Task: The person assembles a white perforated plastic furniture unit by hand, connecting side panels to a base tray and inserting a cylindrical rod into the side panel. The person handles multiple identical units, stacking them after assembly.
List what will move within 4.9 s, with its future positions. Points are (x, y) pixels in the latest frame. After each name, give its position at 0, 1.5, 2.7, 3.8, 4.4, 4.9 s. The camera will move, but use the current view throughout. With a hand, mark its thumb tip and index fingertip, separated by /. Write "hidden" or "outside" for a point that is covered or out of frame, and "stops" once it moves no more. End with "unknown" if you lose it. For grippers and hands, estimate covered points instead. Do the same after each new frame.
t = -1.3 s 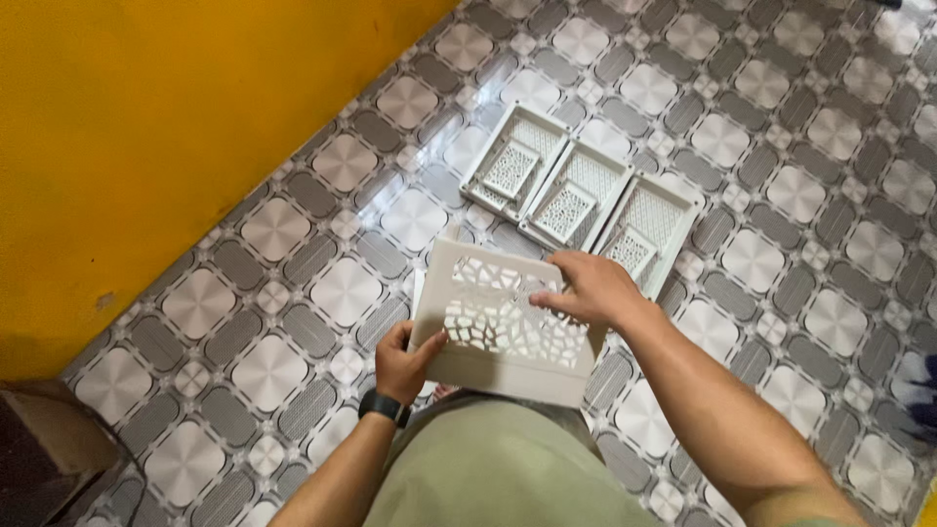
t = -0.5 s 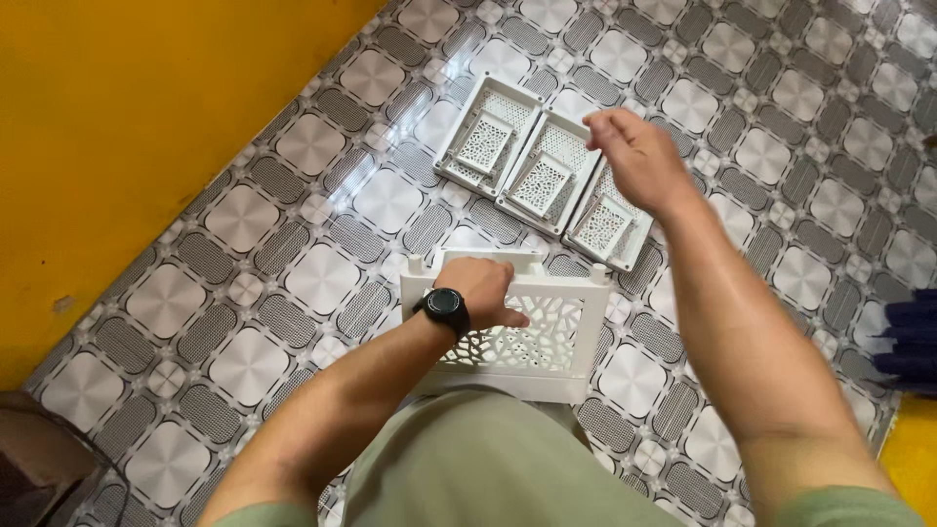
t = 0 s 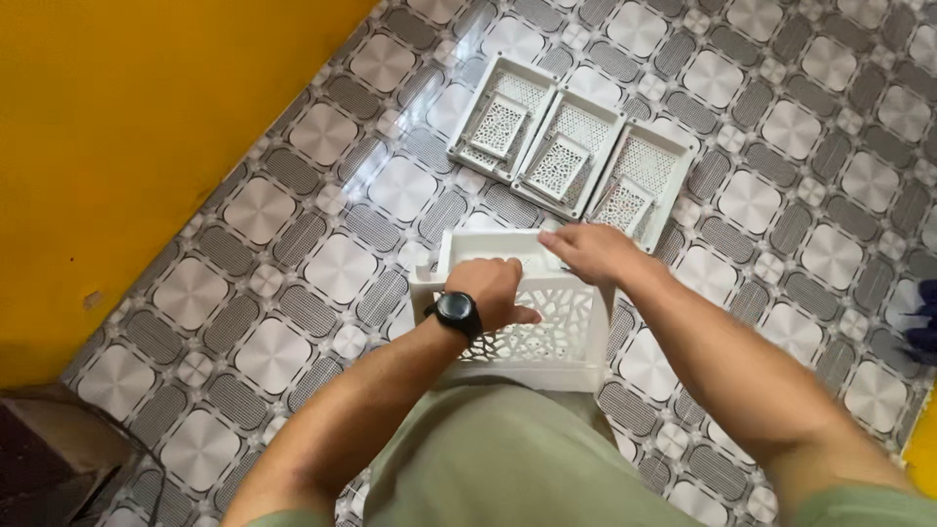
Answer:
white perforated base tray: (505, 300) (505, 300) (502, 275) (496, 276) (499, 272) (504, 268)
white lattice side panel: (515, 322) (548, 322) (568, 320) (546, 306) stops
left hand: (537, 316)/(509, 281) (527, 316)/(500, 274) (540, 318)/(515, 268) (519, 305)/(497, 261) (505, 314)/(497, 296) (504, 316)/(493, 302)
right hand: (556, 231)/(567, 235) (664, 137)/(596, 127) (575, 303)/(578, 288) (542, 261)/(551, 243) (546, 258)/(549, 251) (492, 194)/(495, 193)

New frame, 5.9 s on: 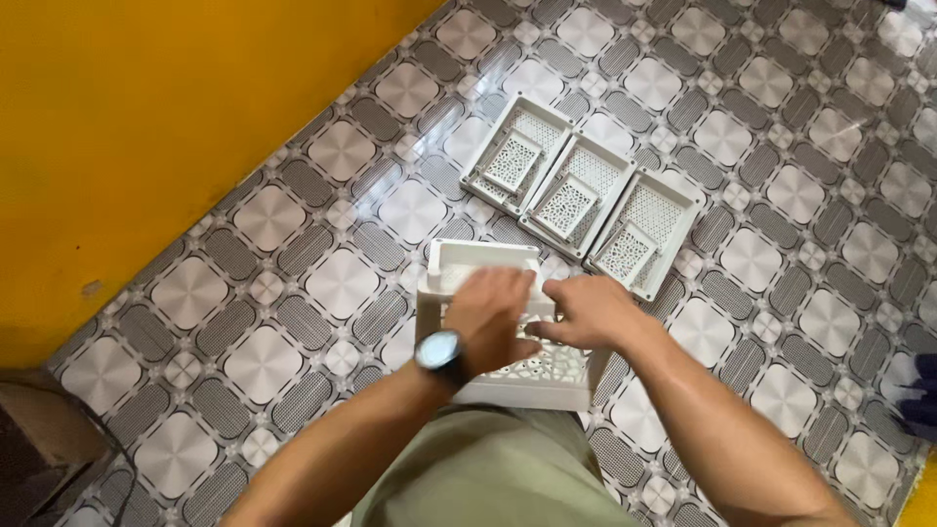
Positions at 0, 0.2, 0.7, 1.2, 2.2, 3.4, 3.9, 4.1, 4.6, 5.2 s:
white perforated base tray: (498, 310) (503, 312) (518, 305) (513, 315) (518, 321) (526, 323) (523, 326) (522, 338) (518, 338) (540, 326)
white lattice side panel: (512, 344) (524, 347) (531, 342) (524, 353) (562, 342) (562, 337) (561, 318) (583, 297) (594, 323) (572, 274)
left hand: (535, 340)/(526, 280) (543, 350)/(529, 303) (542, 353)/(528, 310) (528, 347)/(522, 294) (509, 351)/(505, 340) (499, 371)/(493, 333) (496, 375)/(484, 320) (494, 344)/(486, 293) (519, 347)/(502, 294) (470, 281)/(473, 279)
right hand: (539, 332)/(557, 310) (586, 280)/(581, 247) (594, 231)/(591, 227) (533, 312)/(544, 302) (529, 183)/(500, 197) (552, 276)/(556, 282) (555, 281)/(570, 286) (583, 239)/(576, 249) (551, 176)/(519, 202) (550, 253)/(550, 199)

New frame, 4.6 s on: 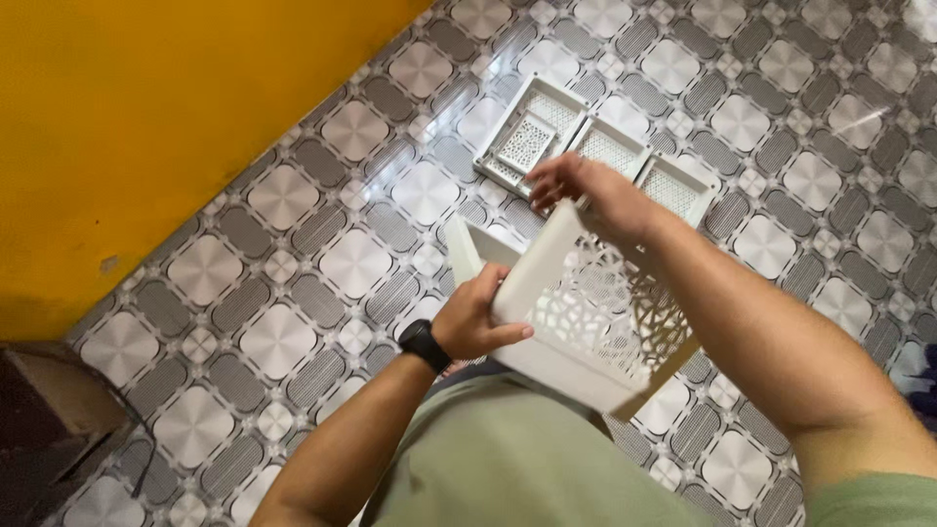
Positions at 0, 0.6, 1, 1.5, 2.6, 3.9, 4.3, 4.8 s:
white perforated base tray: (530, 319) (552, 308) (491, 269) (512, 313) (548, 329) (576, 238) (438, 252) (468, 271)
white lattice side panel: (608, 305) (585, 256) (469, 187) (465, 267) (450, 287) (595, 152) (577, 273) (612, 357)
left hand: (531, 328)/(514, 276) (481, 262)/(485, 261) (369, 271)/(385, 255) (476, 260)/(455, 208) (658, 322)/(624, 291) (495, 234)/(470, 209) (488, 283)/(479, 236) (522, 343)/(530, 291)
right hand: (567, 155)/(532, 182) (564, 233)/(564, 178) (595, 308)/(620, 237) (584, 315)/(581, 288) (634, 341)/(618, 318) (695, 272)/(667, 250) (672, 224)/(707, 169) (647, 291)/(644, 250)

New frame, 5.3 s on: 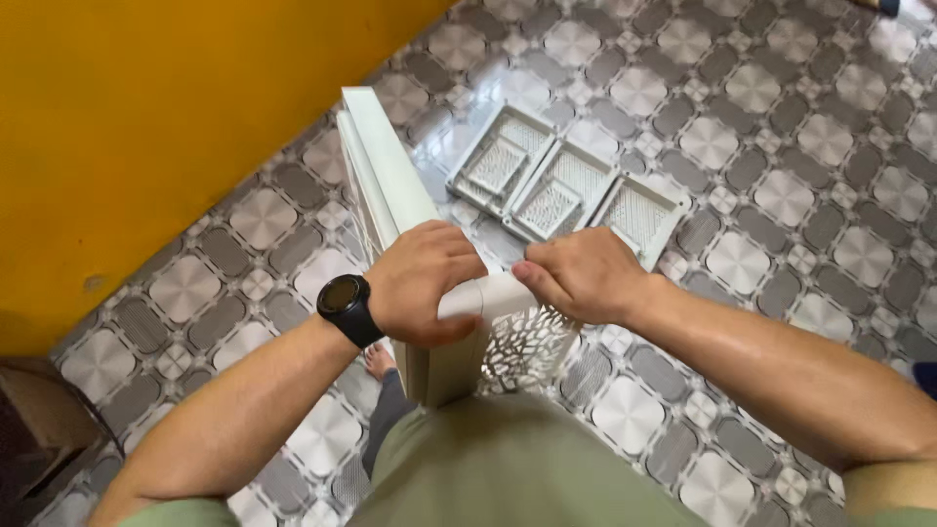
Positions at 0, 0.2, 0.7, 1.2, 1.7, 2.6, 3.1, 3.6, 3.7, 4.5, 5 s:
white perforated base tray: (407, 242) (415, 242) (435, 238) (507, 247) (516, 267) (450, 283) (335, 270) (262, 244) (257, 250) (352, 390) (419, 320)
white lattice side panel: (527, 337) (531, 345) (553, 356) (658, 244) (554, 106) (414, 176) (213, 119) (82, 75) (81, 73) (283, 273) (377, 169)
white lattice side panel: (615, 258) (615, 258) (615, 258) (615, 258) (615, 258) (615, 258) (615, 258) (615, 258) (545, 242) (530, 329) (473, 265)
left hand: (468, 321)/(474, 285) (484, 334)/(488, 299) (591, 335)/(598, 313) (468, 322)/(469, 293) (440, 369)/(437, 327) (408, 328)/(387, 324) (359, 383)/(338, 362) (313, 395)/(289, 379) (303, 402)/(282, 387) (330, 459)/(326, 446) (346, 357)/(353, 354)
right hand: (516, 268)/(543, 279) (526, 286)/(554, 300) (438, 242)/(463, 187) (540, 273)/(526, 227) (596, 243)/(586, 232) (497, 351)/(488, 317) (517, 312)/(537, 294) (511, 330)/(539, 296) (516, 329)/(541, 303) (601, 344)/(601, 331) (619, 277)/(595, 258)

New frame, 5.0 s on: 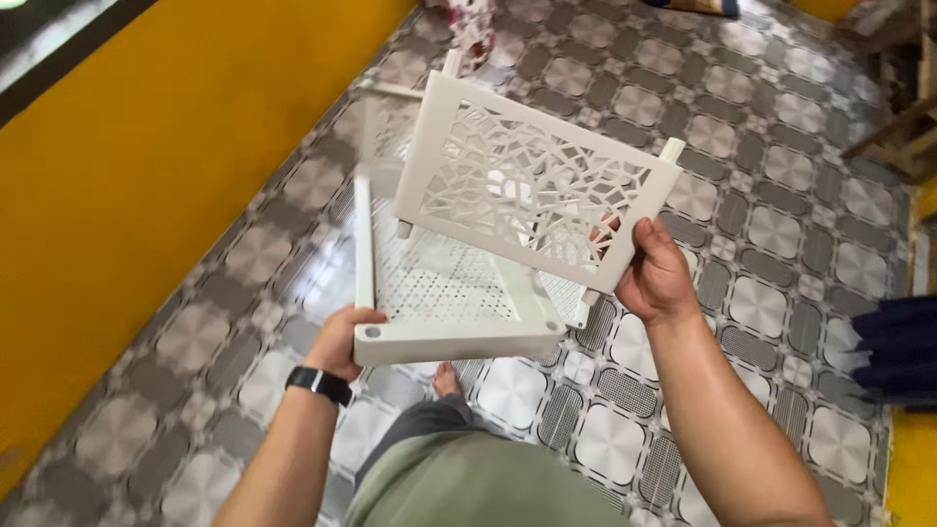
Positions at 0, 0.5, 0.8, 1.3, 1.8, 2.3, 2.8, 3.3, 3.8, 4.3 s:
white perforated base tray: (447, 278) (497, 243) (507, 229) (496, 231) (489, 232) (478, 238) (466, 236) (475, 232) (467, 240) (462, 243)
white lattice side panel: (410, 129) (505, 76) (517, 61) (494, 71) (486, 73) (483, 91) (460, 132) (477, 143) (465, 159) (458, 164)
white lattice side panel: (530, 183) (540, 190) (567, 176) (530, 179) (506, 175) (490, 186) (453, 164) (450, 129) (463, 134) (460, 148)
left hand: (378, 311)/(383, 311) (409, 246)/(421, 249) (415, 236)/(433, 239) (402, 234)/(420, 240) (396, 233)/(413, 239) (381, 231)/(407, 235) (374, 235)/(406, 239) (315, 215)/(362, 188) (366, 227)/(342, 176) (308, 245)/(326, 194)
right hand: (650, 220)/(626, 205) (675, 229)/(643, 207) (704, 221)/(674, 209) (673, 209)/(636, 191) (656, 207)/(620, 199) (633, 211)/(605, 199) (583, 258)/(567, 235) (603, 244)/(574, 240) (614, 243)/(574, 236) (620, 236)/(564, 240)

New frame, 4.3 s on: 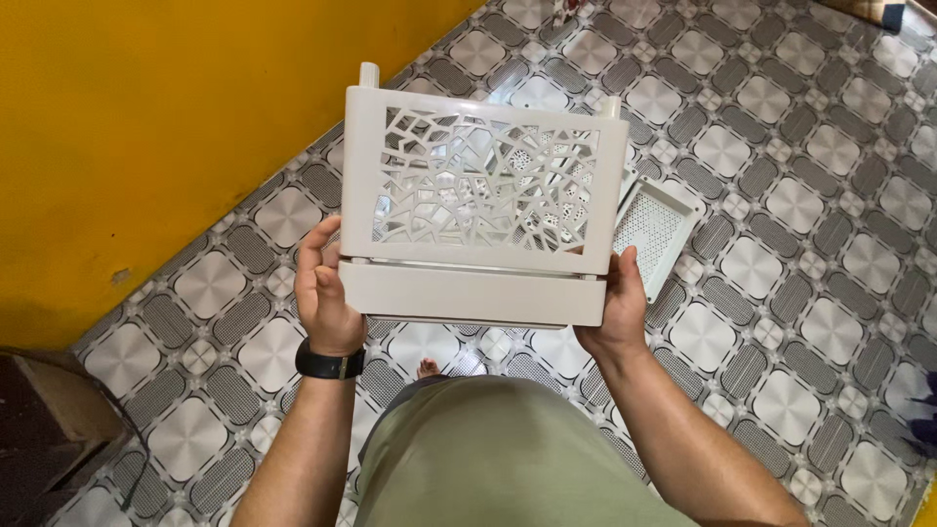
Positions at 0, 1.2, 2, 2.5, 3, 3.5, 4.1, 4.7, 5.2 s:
white perforated base tray: (476, 263) (476, 267) (474, 259) (382, 270) (399, 277) (379, 276) (376, 281) (409, 300) (443, 330)
white lattice side panel: (468, 183) (470, 199) (463, 199) (359, 159) (407, 162) (391, 165) (326, 160) (411, 231) (444, 262)
white lattice side panel: (485, 180) (481, 190) (484, 174) (487, 261) (504, 298) (497, 308) (435, 239) (396, 232) (410, 276)
left hand: (320, 274)/(335, 219) (380, 253)/(354, 225) (375, 274)/(335, 224) (370, 244)/(384, 211) (406, 239)/(421, 226) (407, 272)/(417, 251) (300, 254)/(305, 226) (288, 312)/(294, 305) (320, 236)/(283, 200)
right hand: (636, 249)/(578, 255) (635, 259)/(596, 244) (656, 243)/(610, 243) (564, 184)/(593, 123) (516, 231)/(502, 205) (558, 143)/(527, 162) (613, 146)/(590, 154) (506, 282)/(513, 245) (555, 292)/(548, 255)

